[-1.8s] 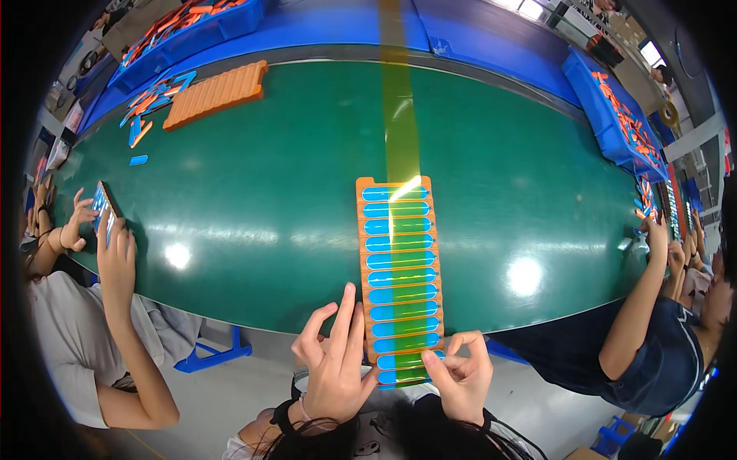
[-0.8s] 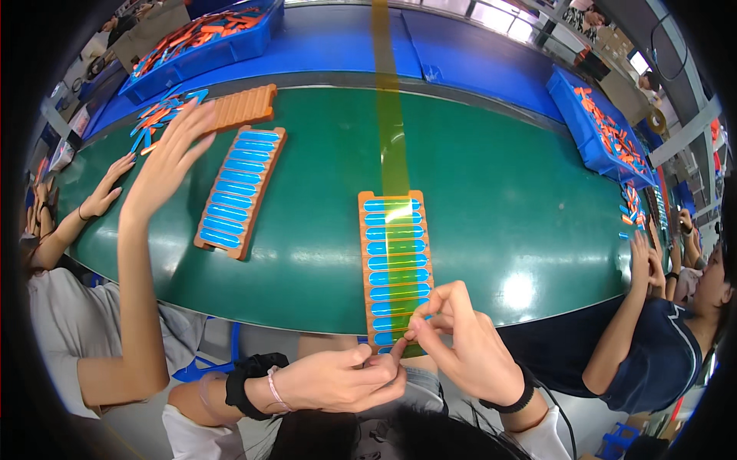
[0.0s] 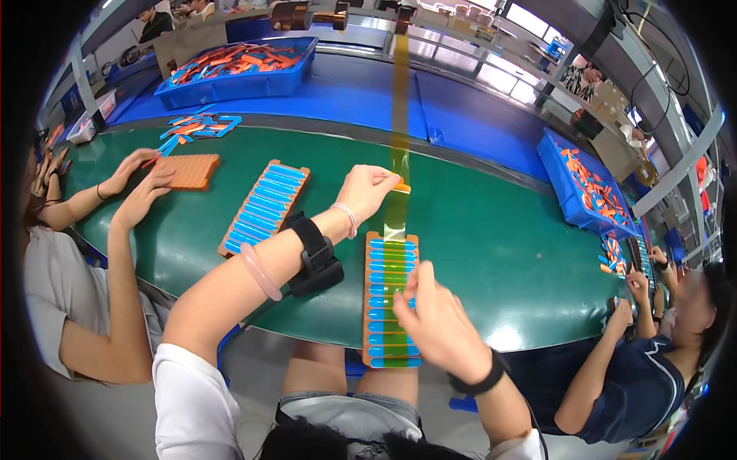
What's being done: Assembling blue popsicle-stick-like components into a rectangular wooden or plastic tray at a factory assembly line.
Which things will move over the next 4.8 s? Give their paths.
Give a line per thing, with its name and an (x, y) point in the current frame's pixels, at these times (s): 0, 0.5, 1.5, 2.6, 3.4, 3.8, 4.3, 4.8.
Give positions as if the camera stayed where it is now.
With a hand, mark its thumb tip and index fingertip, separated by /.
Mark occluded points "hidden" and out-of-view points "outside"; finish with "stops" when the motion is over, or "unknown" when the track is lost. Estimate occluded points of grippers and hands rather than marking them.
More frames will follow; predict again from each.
orange ridged tray: (391, 297) (391, 297) (488, 222) (520, 196) stops
orange ridged tray: (266, 209) (266, 209) (266, 209) (357, 255) (394, 304) stops
yellow tape strip with blue sticks: (394, 293) (396, 292) (362, 296) (399, 288) (396, 321) (397, 321) (396, 313) (400, 306)
left hand: (398, 178)/(397, 182) (406, 202)/(372, 178) (243, 270)/(222, 224) (349, 326)/(337, 283) (374, 376)/(362, 328) (374, 370)/(362, 329) (372, 379)/(375, 377) (368, 380)/(376, 375)
right hand: (397, 299)/(413, 287) (430, 221)/(444, 206) (506, 246)/(477, 216) (428, 241)/(419, 247) (408, 381)/(422, 367) (408, 374)/(429, 367) (446, 359)/(462, 357) (403, 344)/(431, 333)

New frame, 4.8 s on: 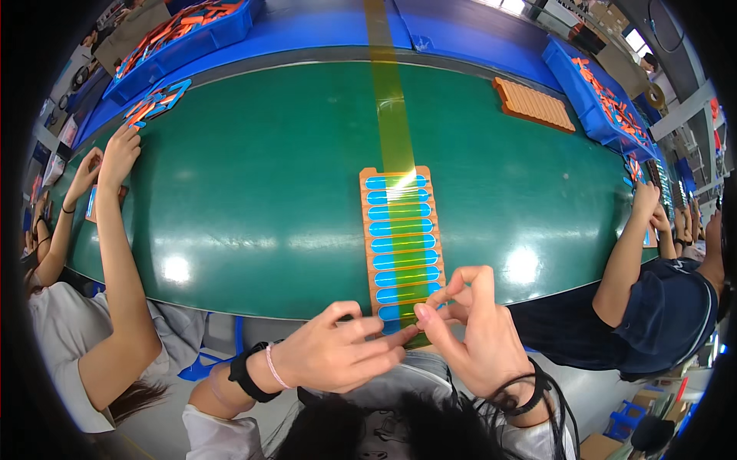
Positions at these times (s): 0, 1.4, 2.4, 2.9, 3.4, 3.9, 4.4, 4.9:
orange ridged tray: (403, 247) (403, 247) (403, 247) (309, 137) (233, 83) stops
yellow tape strip with blue sticks: (408, 255) (406, 251) (502, 231) (419, 240) (399, 242) (385, 253) (403, 251) (398, 237)
left hand: (382, 355)/(389, 349) (399, 97)/(403, 105) (379, 169)/(408, 137) (269, 141)/(300, 103) (291, 101)/(295, 79) (377, 175)/(384, 190) (408, 295)/(405, 292) (388, 301)/(386, 290)
right hand: (416, 314)/(452, 293) (395, 256)/(431, 230) (560, 193)/(525, 165) (454, 238)/(434, 206) (432, 201)/(410, 195) (391, 167)/(385, 182) (417, 280)/(417, 289) (405, 299)/(411, 298)

